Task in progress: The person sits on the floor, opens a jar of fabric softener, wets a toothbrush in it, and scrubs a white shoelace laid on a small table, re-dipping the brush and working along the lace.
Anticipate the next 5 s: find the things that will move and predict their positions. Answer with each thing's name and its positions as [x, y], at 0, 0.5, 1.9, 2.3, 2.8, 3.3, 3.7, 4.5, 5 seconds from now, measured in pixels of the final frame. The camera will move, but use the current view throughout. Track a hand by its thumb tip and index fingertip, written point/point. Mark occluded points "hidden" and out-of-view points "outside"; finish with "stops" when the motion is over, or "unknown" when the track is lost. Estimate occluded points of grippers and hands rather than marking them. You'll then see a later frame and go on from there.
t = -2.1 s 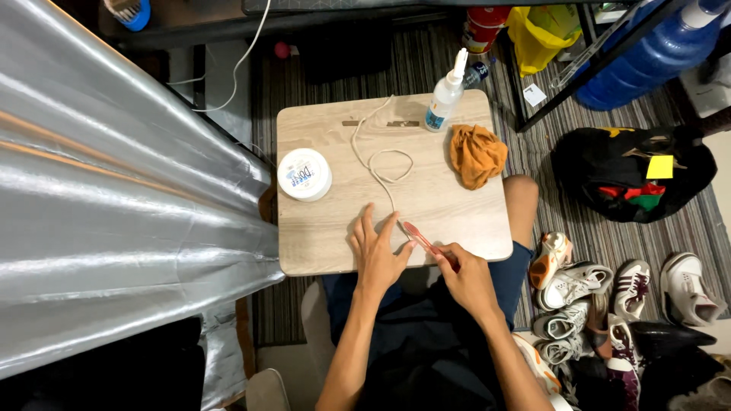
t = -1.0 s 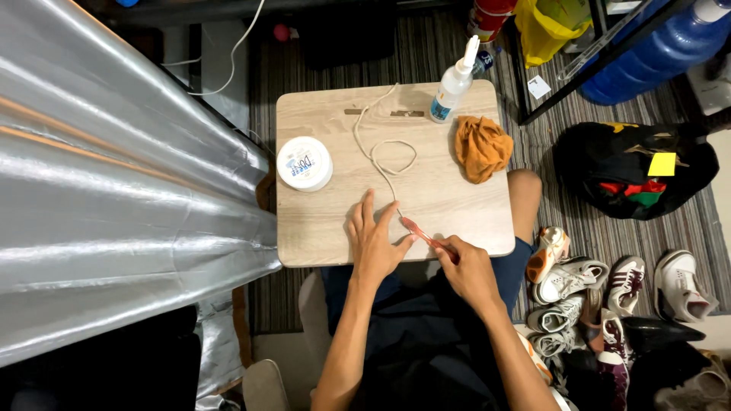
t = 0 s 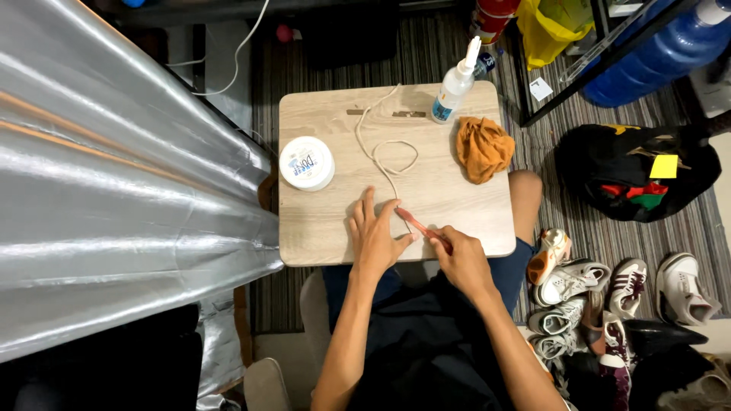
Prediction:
red toothbrush: [420, 227] [425, 227] [422, 234] [425, 242] [420, 240] [419, 237] [419, 236] [440, 235] [407, 219]
white plastic jar: [308, 168] [308, 168] [308, 168] [308, 168] [308, 168] [308, 168] [308, 168] [308, 168] [327, 174]
white jar lid with blue lettering: [305, 162] [305, 162] [305, 162] [305, 162] [305, 162] [305, 162] [305, 162] [305, 162] [319, 170]
left hand: [414, 240]/[398, 203] [414, 240]/[398, 201] [413, 240]/[397, 198] [413, 241]/[395, 198] [413, 241]/[396, 197] [414, 242]/[397, 194] [413, 245]/[397, 195] [337, 200]/[334, 200] [342, 193]/[310, 145]
right hand: [432, 240]/[432, 236] [440, 244]/[440, 238] [432, 248]/[433, 244] [439, 259]/[440, 255] [433, 258]/[436, 258] [430, 254]/[436, 255] [431, 253]/[436, 255] [455, 253]/[437, 258] [405, 245]/[402, 238]

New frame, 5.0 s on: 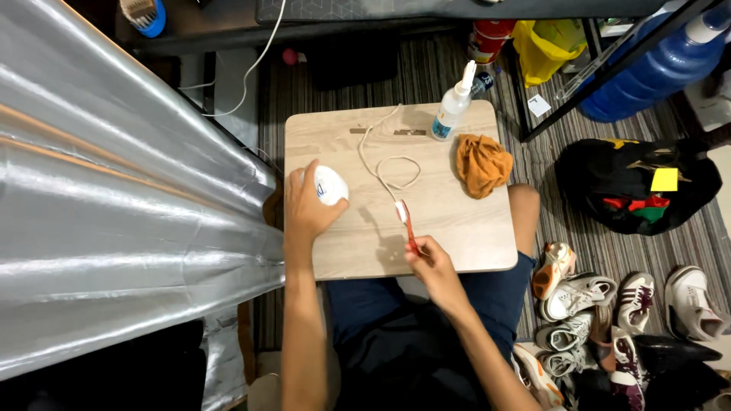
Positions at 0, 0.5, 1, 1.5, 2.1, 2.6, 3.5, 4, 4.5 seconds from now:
red toothbrush: [410, 232] [395, 217] [393, 227] [382, 245] [389, 251] [384, 272] [394, 244] [400, 259] [430, 261]
white plastic jar: [331, 188] [377, 238] [358, 238] [355, 242] [356, 245] [353, 246] [357, 247] [344, 242] [333, 235]
white jar lid with blue lettering: [324, 185] [357, 229] [331, 244] [325, 241] [338, 244] [333, 245] [339, 245] [327, 240] [328, 253]
left hand: [347, 206]/[315, 161] [375, 251]/[354, 197] [316, 233]/[350, 220] [323, 236]/[350, 212] [354, 257]/[344, 210] [347, 260]/[339, 211] [355, 263]/[343, 209] [343, 252]/[329, 209] [351, 246]/[306, 228]
right hand: [408, 257]/[405, 251] [364, 274]/[381, 213] [358, 275]/[380, 211] [406, 263]/[395, 245] [420, 274]/[401, 248] [409, 284]/[391, 271] [420, 261]/[415, 259] [429, 278]/[412, 256] [452, 276]/[432, 271]

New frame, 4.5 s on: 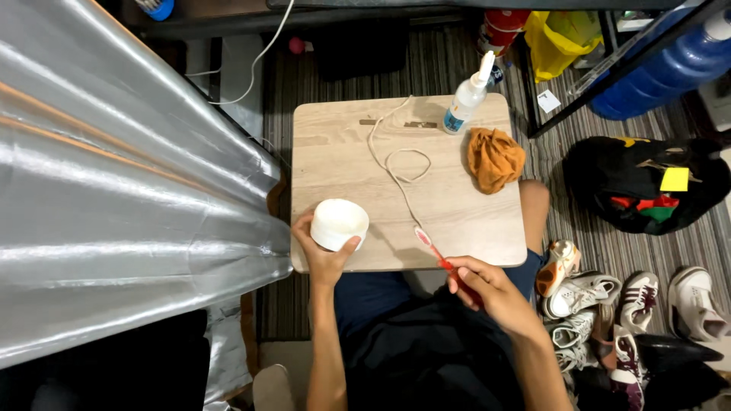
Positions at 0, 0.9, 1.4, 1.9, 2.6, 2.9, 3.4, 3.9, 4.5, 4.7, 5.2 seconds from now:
red toothbrush: [437, 253] [445, 242] [445, 240] [443, 241] [448, 243] [438, 226] [435, 241] [437, 241] [436, 241] [434, 235] [435, 234]
left hand: [357, 237]/[311, 218] [434, 241]/[416, 210] [432, 239]/[415, 211] [432, 243]/[411, 204] [431, 243]/[410, 201] [432, 243]/[412, 200] [426, 240]/[409, 195] [431, 240]/[407, 194] stops
right hand: [459, 269]/[438, 264] [458, 261]/[451, 250] [461, 255]/[453, 246] [461, 253]/[454, 247] [463, 255]/[459, 249] [447, 237]/[443, 231] [450, 257]/[450, 255] [452, 258]/[445, 251] [450, 258]/[446, 255] [445, 251]/[439, 241] [447, 248]/[439, 241]

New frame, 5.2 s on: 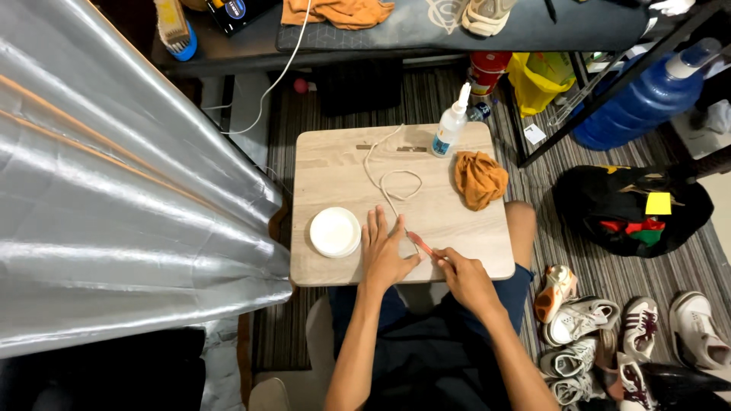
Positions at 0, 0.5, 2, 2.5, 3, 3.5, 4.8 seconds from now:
right hand: [439, 262]/[432, 256] [434, 256]/[434, 253] [444, 259]/[439, 253] [447, 259]/[440, 255] [448, 262]/[443, 257] [447, 256]/[443, 252] [445, 271]/[444, 269]

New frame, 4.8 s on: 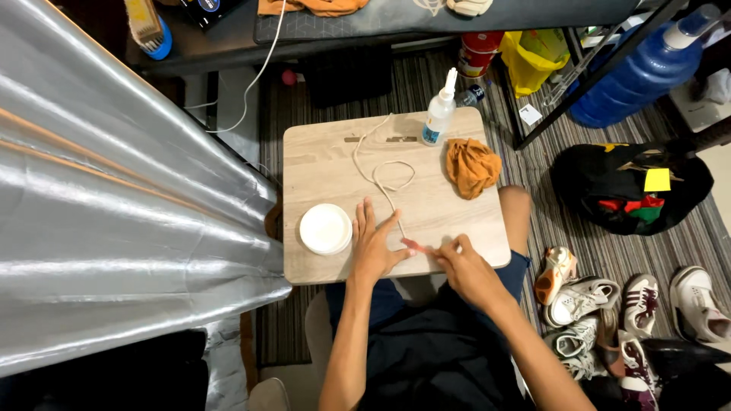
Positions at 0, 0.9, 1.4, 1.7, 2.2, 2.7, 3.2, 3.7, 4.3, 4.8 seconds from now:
right hand: [439, 262]/[438, 259] [436, 273]/[431, 265] [433, 265]/[425, 255] [434, 263]/[423, 256] [439, 268]/[429, 259] [439, 268]/[433, 261] [438, 270]/[434, 265] [438, 269]/[436, 264] [438, 269]/[430, 258] [425, 278]/[426, 261]

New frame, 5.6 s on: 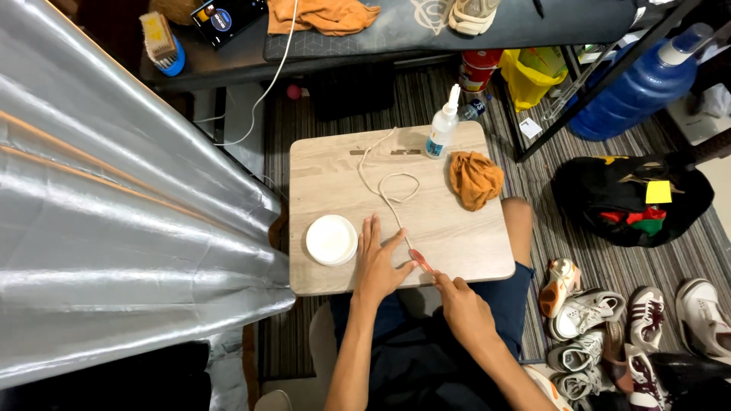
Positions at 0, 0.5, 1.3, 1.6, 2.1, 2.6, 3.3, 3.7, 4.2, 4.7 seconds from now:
red toothbrush: [426, 266] [425, 265] [414, 254] [413, 253] [421, 264] [421, 264] [423, 265] [423, 265] [422, 265] [434, 260]
crumpled orange cloth: [475, 179] [475, 179] [480, 182] [464, 189] [369, 161] [277, 163] [289, 154] [310, 160] [315, 154] [316, 170]
left hand: [416, 263]/[405, 229] [382, 262]/[388, 232] [480, 201]/[484, 182] [460, 207]/[472, 191] [360, 177]/[359, 163] [279, 169]/[268, 166] [287, 157]/[282, 155] [311, 156]/[301, 151] [329, 159]/[315, 137] [364, 202]/[366, 202]
right hand: [438, 290]/[435, 274] [436, 288]/[436, 271] [439, 299]/[439, 295] [443, 297]/[434, 277] [432, 288]/[430, 272] [432, 288]/[430, 272] [433, 289]/[431, 272] [434, 290]/[432, 274] [432, 287]/[431, 275] [444, 281]/[439, 268]

